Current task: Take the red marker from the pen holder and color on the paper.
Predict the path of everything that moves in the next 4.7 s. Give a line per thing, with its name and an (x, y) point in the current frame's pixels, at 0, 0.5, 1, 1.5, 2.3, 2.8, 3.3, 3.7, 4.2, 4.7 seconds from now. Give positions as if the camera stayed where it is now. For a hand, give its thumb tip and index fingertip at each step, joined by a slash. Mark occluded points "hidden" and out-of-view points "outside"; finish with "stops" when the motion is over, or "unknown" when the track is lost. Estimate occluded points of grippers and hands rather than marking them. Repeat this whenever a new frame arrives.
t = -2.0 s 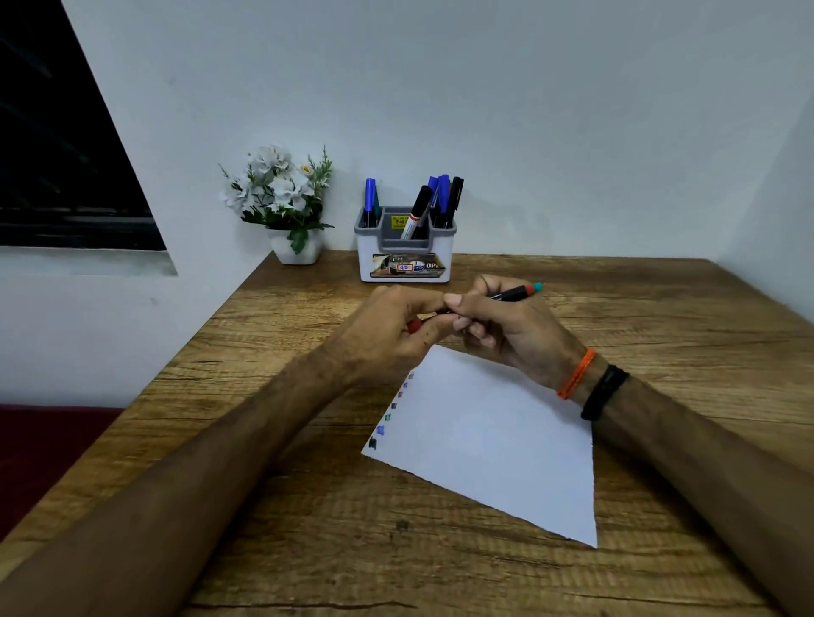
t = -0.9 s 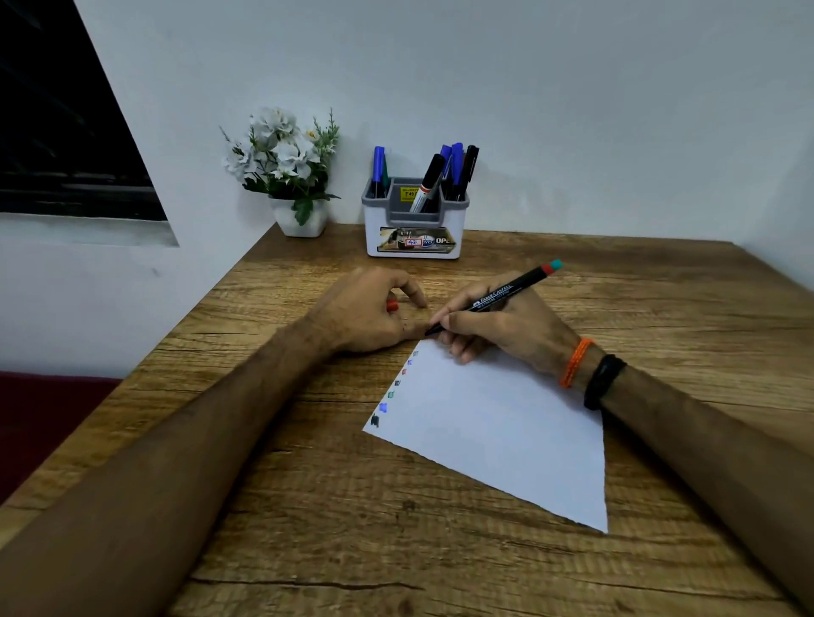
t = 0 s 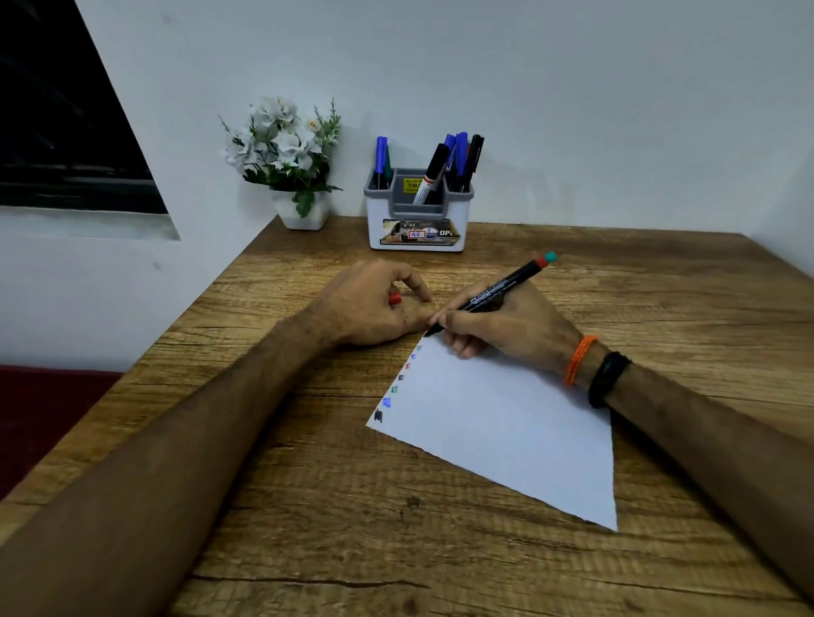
red marker with black barrel: (491, 294) (491, 294) (492, 294) (492, 292) (493, 292) (494, 291) (515, 276) (525, 256) (503, 257) (475, 267)
red marker cap: (394, 298) (395, 298) (395, 298) (394, 298) (395, 299) (395, 298) (394, 298) (398, 263) (404, 262) (415, 267)
left hand: (439, 314)/(431, 296) (439, 314)/(431, 296) (439, 314)/(433, 296) (440, 313)/(432, 296) (439, 314)/(433, 296) (442, 317)/(433, 296) (445, 316)/(432, 300) (409, 269)/(414, 255) (419, 266)/(428, 258) (424, 259)/(429, 267)
right hand: (443, 317)/(433, 322) (446, 319)/(434, 322) (444, 320)/(434, 323) (443, 317)/(436, 322) (447, 318)/(437, 323) (448, 317)/(437, 323) (460, 289)/(448, 293) (478, 246)/(476, 258) (508, 248)/(461, 250) (469, 264)/(466, 266)

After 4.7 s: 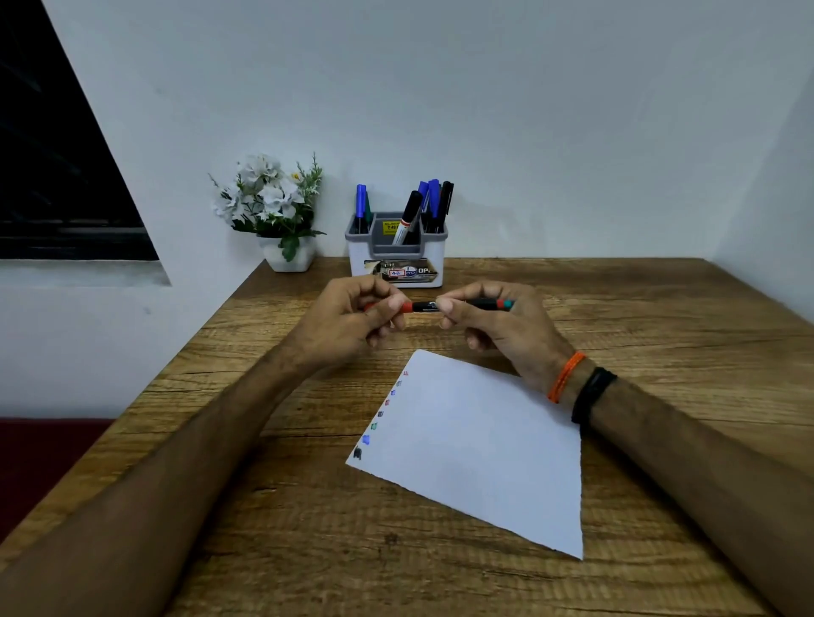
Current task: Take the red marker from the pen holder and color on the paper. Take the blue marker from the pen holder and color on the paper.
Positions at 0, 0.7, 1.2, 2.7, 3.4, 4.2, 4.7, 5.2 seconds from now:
red marker with black barrel: (448, 305) (440, 306) (421, 304) (434, 199) hidden hidden hidden (438, 224)
red marker cap: (392, 307) (393, 300) (388, 254) (437, 168) hidden hidden hidden (442, 204)
blue marker with black barrel: (360, 223) (360, 223) (360, 223) (360, 223) (360, 223) (359, 222) (357, 218) (387, 162)
blue marker cap: (360, 201) (360, 201) (360, 201) (360, 201) (360, 201) (360, 201) (355, 197) (381, 101)
left hand: (400, 300)/(406, 306) (392, 290)/(396, 296) (407, 281)/(378, 246) (407, 319)/(387, 301) (393, 313)/(368, 295) (390, 312)/(364, 295) stops
right hand: (441, 303)/(439, 304) (439, 303)/(434, 301) (417, 333)/(428, 300) (428, 137)/(439, 133) (381, 180)/(379, 169) (366, 193)/(367, 186) (350, 217)/(365, 211) (374, 127)/(379, 128)

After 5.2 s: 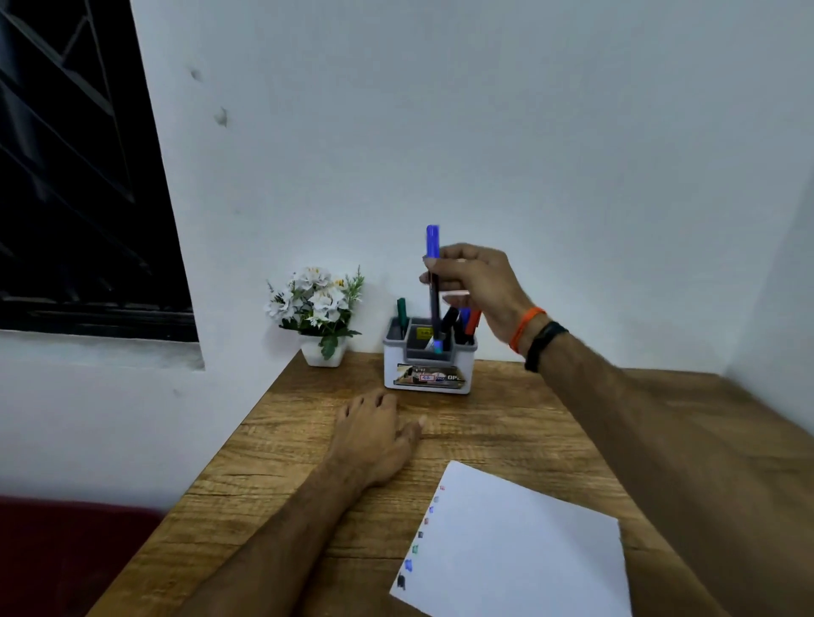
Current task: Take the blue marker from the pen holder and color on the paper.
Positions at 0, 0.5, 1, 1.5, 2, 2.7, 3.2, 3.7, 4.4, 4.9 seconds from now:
blue marker with black barrel: (434, 290) (474, 425) (489, 417) (499, 433) (506, 430) (511, 435) (505, 438) stops
blue marker cap: (432, 243) (448, 409) (441, 423) (453, 448) (448, 446) (407, 439) stops
left hand: (425, 413)/(399, 396) (464, 411)/(456, 402) (463, 429)/(462, 427) (480, 444)/(486, 455) (492, 439)/(494, 442) (449, 451)/(432, 435) (454, 459)/(433, 437) stops
right hand: (426, 263)/(429, 263) (467, 435)/(471, 425) (496, 416)/(491, 412) (468, 417)/(488, 441) (476, 418)/(501, 437) (463, 450)/(458, 454) (463, 458)/(459, 465) stops

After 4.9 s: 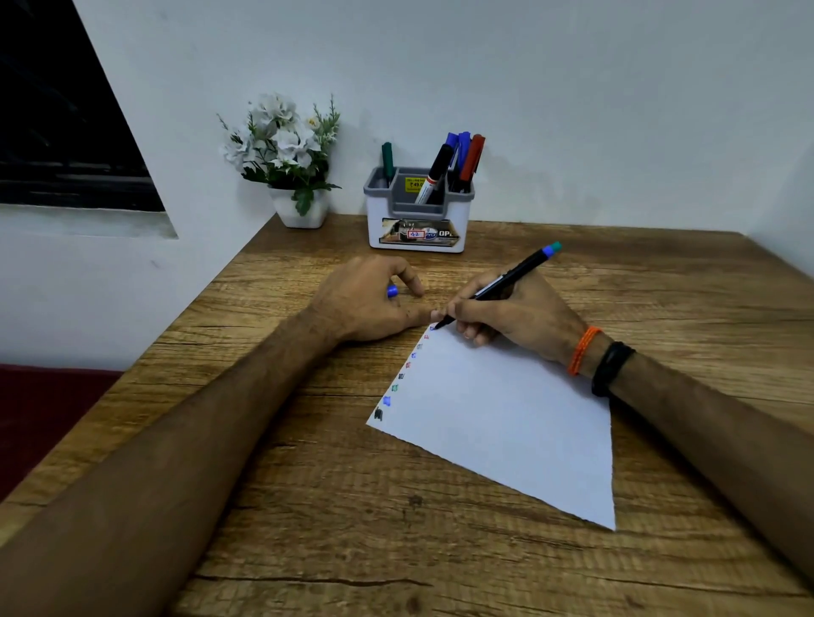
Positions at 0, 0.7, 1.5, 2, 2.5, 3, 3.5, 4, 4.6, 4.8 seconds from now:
blue marker with black barrel: (497, 285) (511, 274) (510, 256) (468, 264) (470, 268) (448, 251) (452, 255) (492, 175) (469, 130) (455, 171)
blue marker cap: (392, 291) (392, 292) (410, 269) (412, 264) (419, 269) (407, 226) (448, 187) (505, 121) (479, 91) (456, 148)
left hand: (442, 311)/(420, 291) (443, 309)/(420, 291) (427, 274)/(436, 262) (430, 262)/(435, 264) (431, 255)/(427, 277) (424, 238)/(394, 204) (455, 222)/(412, 178) (429, 277)/(403, 256) stops
right hand: (453, 308)/(452, 313) (458, 289)/(456, 298) (484, 251)/(472, 253) (481, 255)/(473, 262) (478, 262)/(469, 266) (469, 270)/(468, 241) (439, 276)/(453, 151) (476, 193)/(512, 86) (449, 155)/(487, 68) (453, 172)/(458, 133)

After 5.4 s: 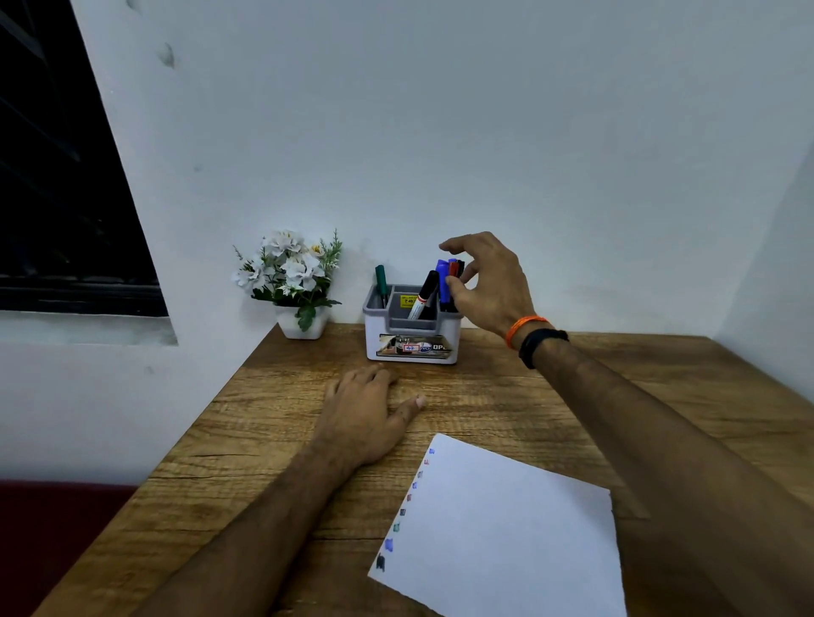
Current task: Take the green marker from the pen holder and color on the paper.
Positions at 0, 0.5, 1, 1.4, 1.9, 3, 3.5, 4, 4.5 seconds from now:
green marker with black barrel: (384, 296) (384, 296) (384, 297) (376, 290) (401, 238) (482, 379) (495, 403) stops
green marker cap: (382, 280) (382, 280) (381, 280) (376, 273) (412, 200) (431, 377) (433, 412) stops
left hand: (423, 393)/(398, 373) (403, 384)/(374, 366) (403, 383)/(374, 364) (403, 383)/(374, 365) (405, 379)/(377, 357) (427, 375)/(426, 371) (472, 419)/(465, 416) (470, 418)/(468, 431) (485, 420)/(486, 410)
right hand: (452, 282)/(443, 250) (395, 270)/(387, 254) (393, 275)/(379, 261) (371, 294)/(376, 258) (399, 226)/(413, 208) (494, 382)/(486, 373) (468, 400)/(472, 406) (464, 408)/(475, 414) (471, 404)/(486, 409)

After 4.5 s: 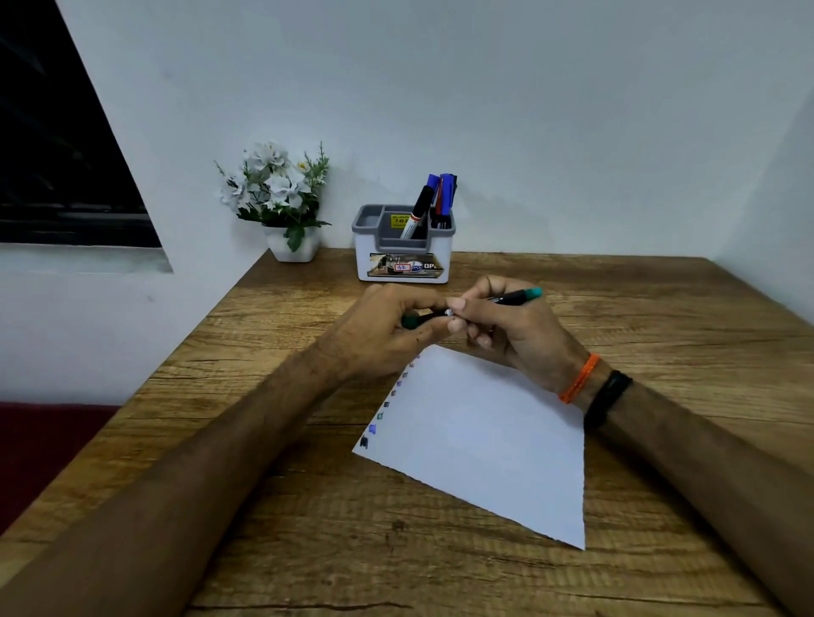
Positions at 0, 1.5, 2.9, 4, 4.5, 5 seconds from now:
green marker with black barrel: (477, 305) (481, 310) (478, 310) (481, 307) (482, 309) (498, 287)
green marker cap: (413, 319) (375, 325) (375, 327) (375, 328) (376, 328) (371, 318)
left hand: (464, 321)/(468, 313) (419, 372)/(422, 317) (422, 368)/(423, 316) (424, 370)/(426, 318) (422, 371)/(424, 319) (415, 344)/(417, 312)
right hand: (450, 304)/(465, 309) (441, 330)/(431, 335) (438, 331)/(432, 336) (441, 329)/(436, 336) (440, 330)/(433, 336) (450, 296)/(446, 294)

